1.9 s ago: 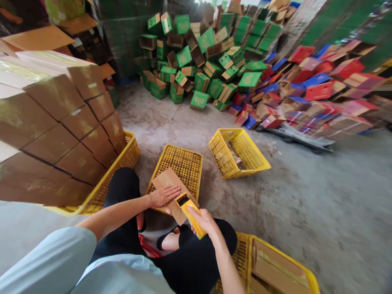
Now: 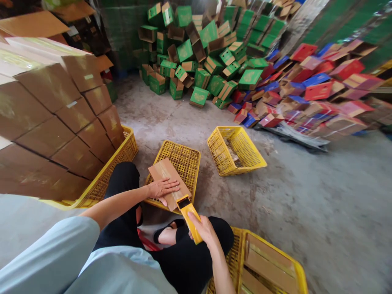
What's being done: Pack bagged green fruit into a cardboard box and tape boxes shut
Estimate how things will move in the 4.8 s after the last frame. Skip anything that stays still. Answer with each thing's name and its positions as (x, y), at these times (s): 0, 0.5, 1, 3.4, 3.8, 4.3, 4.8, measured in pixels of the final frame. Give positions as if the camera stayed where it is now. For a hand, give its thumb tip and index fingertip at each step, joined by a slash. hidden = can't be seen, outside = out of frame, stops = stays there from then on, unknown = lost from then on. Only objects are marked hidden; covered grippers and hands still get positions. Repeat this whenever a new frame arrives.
brown cardboard box: (169, 183) (169, 184) (169, 183) (177, 207) (165, 208) (166, 210) (167, 210)
yellow tape dispenser: (191, 219) (191, 219) (196, 229) (195, 222) (186, 218) (186, 229) (192, 233)
left hand: (169, 203)/(179, 189) (173, 213)/(184, 198) (173, 213)/(183, 198) (160, 185)/(165, 192) (157, 219)/(173, 194) (155, 222)/(172, 200) (157, 222)/(173, 201)
right hand: (189, 211)/(189, 222) (189, 210)/(190, 222) (194, 219)/(195, 232) (190, 213)/(198, 229) (182, 212)/(190, 224) (183, 224)/(190, 234) (188, 228)/(195, 237)

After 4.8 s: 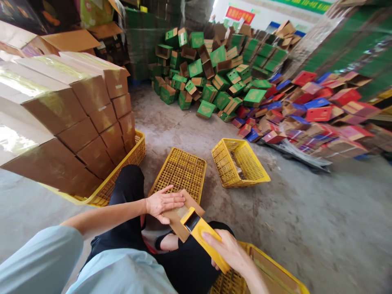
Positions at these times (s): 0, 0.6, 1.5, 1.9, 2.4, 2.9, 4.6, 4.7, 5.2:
brown cardboard box: (179, 213) (182, 210) (180, 202) (185, 207) (186, 209) (186, 210) (179, 210) stops
yellow tape dispenser: (204, 236) (205, 227) (207, 230) (209, 241) (217, 250) (212, 249) (177, 198) stops
left hand: (170, 224)/(185, 205) (172, 224)/(189, 208) (167, 214)/(184, 201) (174, 228)/(194, 210) (174, 231)/(196, 213) (176, 232)/(194, 215) (167, 173)/(170, 180) (165, 173)/(170, 177) (164, 178)/(170, 177)
right hand: (202, 230)/(206, 240) (203, 220)/(207, 232) (206, 223)/(208, 235) (209, 233)/(210, 246) (217, 242)/(220, 256) (211, 241)/(212, 253) (175, 190)/(176, 201) (173, 186)/(174, 196) (175, 187)/(175, 197)

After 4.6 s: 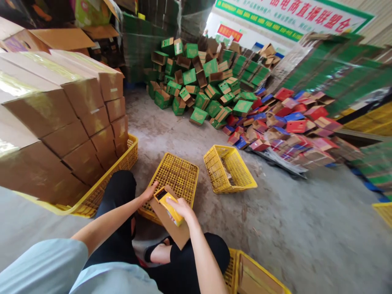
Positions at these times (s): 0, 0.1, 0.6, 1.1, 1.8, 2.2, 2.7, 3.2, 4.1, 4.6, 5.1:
brown cardboard box: (171, 218) (171, 216) (171, 217) (171, 217) (171, 216) (172, 215) (171, 215) (171, 214) (168, 206) stops
yellow tape dispenser: (170, 206) (170, 201) (171, 204) (176, 211) (178, 215) (183, 222) (184, 222) (187, 226) (183, 218) (187, 224) (191, 229)
left hand: (160, 180)/(163, 187) (158, 180)/(163, 183) (157, 185)/(163, 184) (159, 195)/(163, 188) (159, 218)/(168, 196) (160, 221)/(169, 198) (164, 225)/(174, 203) (166, 230)/(177, 207) (161, 218)/(174, 198) (163, 226)/(177, 204) (165, 225)/(178, 205)
right hand: (168, 198)/(169, 209) (166, 193)/(167, 204) (168, 195)/(168, 205) (172, 202)/(173, 214) (176, 206)/(177, 219) (183, 214)/(184, 227) (182, 214)/(184, 227) (184, 216)/(186, 229) (182, 209)/(182, 222) (185, 214)/(185, 226) (188, 220)/(189, 232)

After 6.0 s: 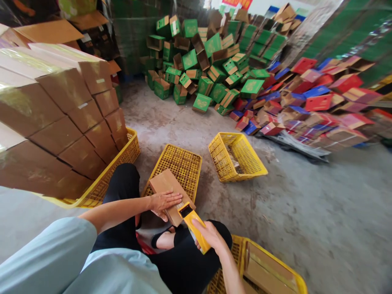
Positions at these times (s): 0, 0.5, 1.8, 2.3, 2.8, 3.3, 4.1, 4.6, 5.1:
brown cardboard box: (171, 195) (171, 195) (172, 198) (174, 198) (172, 198) (172, 200) (171, 204) (172, 207) (173, 211)
yellow tape dispenser: (195, 226) (194, 227) (201, 242) (200, 240) (198, 239) (198, 249) (197, 256) (193, 252) (197, 232)
left hand: (168, 220)/(181, 200) (171, 228)/(184, 206) (173, 235)/(187, 213) (167, 175)/(162, 172) (163, 170)/(159, 178) unknown
right hand: (192, 217)/(192, 229) (192, 217)/(193, 230) (198, 230)/(200, 245) (197, 227)/(198, 243) (196, 228)/(197, 242) (194, 237)/(198, 253) (194, 244)/(197, 264) (192, 242)/(194, 257) (194, 224)/(199, 242)

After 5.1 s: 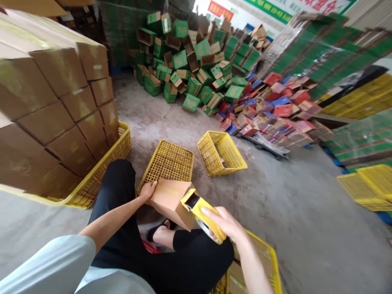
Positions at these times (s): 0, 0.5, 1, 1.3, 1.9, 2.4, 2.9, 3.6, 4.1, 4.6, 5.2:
brown cardboard box: (172, 202) (164, 206) (166, 203) (168, 203) (163, 200) (163, 201) (164, 199) (170, 196) (170, 195) stops
yellow tape dispenser: (203, 214) (177, 203) (179, 208) (184, 209) (187, 212) (184, 209) (183, 210) (195, 216) (195, 215) (204, 223) (201, 218)
left hand: (158, 179)/(157, 183) (159, 211)/(167, 177) (160, 213)/(169, 173) (163, 212)/(172, 174) (159, 213)/(168, 175) (158, 211)/(166, 176) (153, 222)/(164, 197) (157, 216)/(169, 194) (167, 219)/(180, 197) (166, 213)/(181, 195) (172, 220)/(187, 199)
right hand: (201, 207)/(204, 222) (173, 198)/(179, 210) (176, 204)/(181, 215) (180, 204)/(186, 216) (182, 208)/(188, 218) (179, 204)/(187, 215) (180, 205)/(185, 216) (192, 209)/(197, 219) (192, 210)/(197, 220) (202, 215)/(206, 226) (199, 212)/(202, 223)

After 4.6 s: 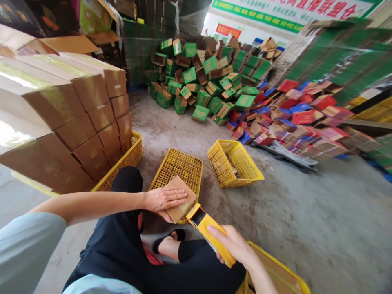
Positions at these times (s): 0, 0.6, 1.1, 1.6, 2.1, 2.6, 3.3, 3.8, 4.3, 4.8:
brown cardboard box: (178, 199) (177, 199) (178, 198) (177, 201) (172, 204) (171, 207) (173, 214) (177, 203) (178, 205) (178, 206)
yellow tape dispenser: (210, 233) (207, 228) (219, 240) (203, 229) (202, 235) (193, 216) (178, 202) (180, 196) (181, 198) (184, 204)
left hand: (171, 220)/(186, 201) (176, 227)/(193, 206) (175, 227)/(192, 205) (179, 204)/(185, 184) (174, 179)/(175, 188) (168, 172)/(171, 182) (158, 210)/(171, 182) (164, 209)/(165, 183) (164, 207)/(168, 184) (165, 210)/(170, 187)
right hand: (207, 224)/(212, 237) (205, 221)/(208, 234) (215, 231)/(217, 241) (201, 222)/(204, 236) (199, 226)/(203, 238) (191, 209)/(194, 221) (175, 192)/(175, 204) (173, 190)/(177, 199) (176, 192)/(180, 201) (181, 197)/(184, 208)

